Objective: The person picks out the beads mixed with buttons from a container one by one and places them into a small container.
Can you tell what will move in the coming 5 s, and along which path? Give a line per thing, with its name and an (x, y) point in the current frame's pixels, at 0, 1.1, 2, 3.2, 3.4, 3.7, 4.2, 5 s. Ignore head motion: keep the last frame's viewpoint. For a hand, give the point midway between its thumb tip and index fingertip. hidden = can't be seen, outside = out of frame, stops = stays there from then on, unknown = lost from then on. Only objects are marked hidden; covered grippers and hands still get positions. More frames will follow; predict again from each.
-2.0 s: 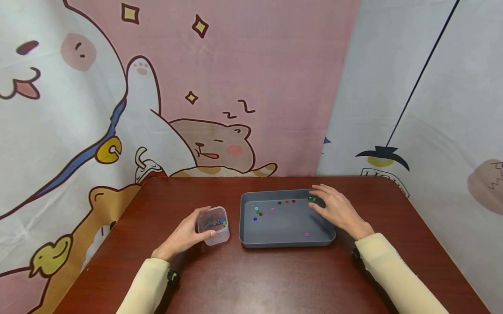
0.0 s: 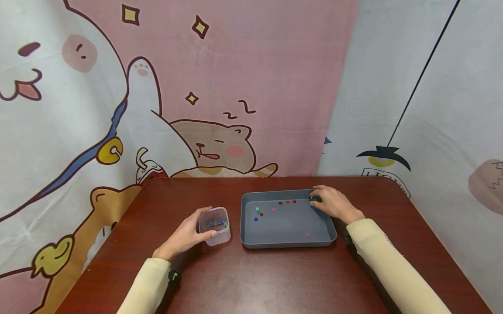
small dark green bead: (316, 198) (316, 198) (313, 194) (301, 191) (296, 192) (287, 195) (271, 199) (243, 206)
right hand: (317, 201) (316, 203) (318, 196) (307, 192) (302, 194) (293, 197) (277, 200) (249, 208)

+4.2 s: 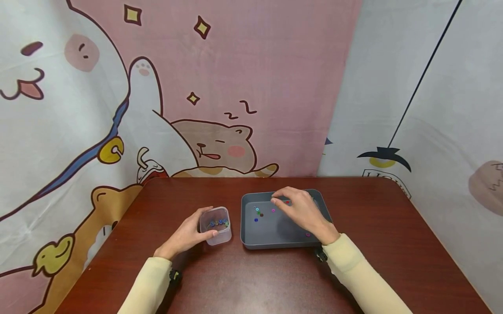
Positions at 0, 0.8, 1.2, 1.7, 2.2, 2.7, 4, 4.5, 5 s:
small dark green bead: (272, 199) (244, 206) (230, 210) (226, 212) (224, 213) hidden hidden hidden hidden
right hand: (277, 201) (249, 208) (235, 212) (230, 214) (228, 214) (228, 216) (281, 199) (303, 196) (315, 197)

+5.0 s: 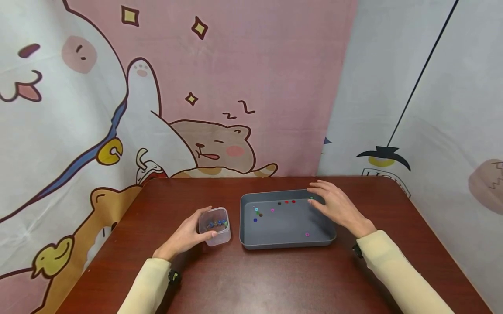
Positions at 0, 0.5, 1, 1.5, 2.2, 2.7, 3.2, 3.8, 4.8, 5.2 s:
small green bead: (311, 199) (311, 199) (311, 199) (311, 199) (311, 199) (311, 199) (311, 199) (314, 197) (313, 193) (299, 195)

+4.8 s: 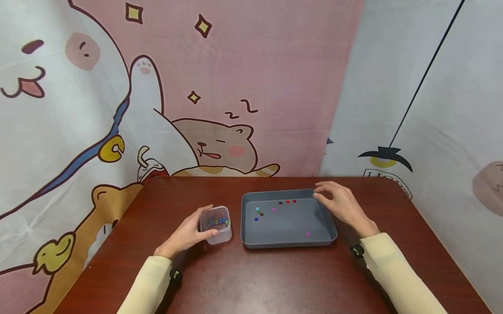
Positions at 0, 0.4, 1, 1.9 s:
small green bead: (314, 193) (300, 195) (276, 200) (245, 209)
right hand: (320, 196) (307, 199) (281, 204) (250, 212)

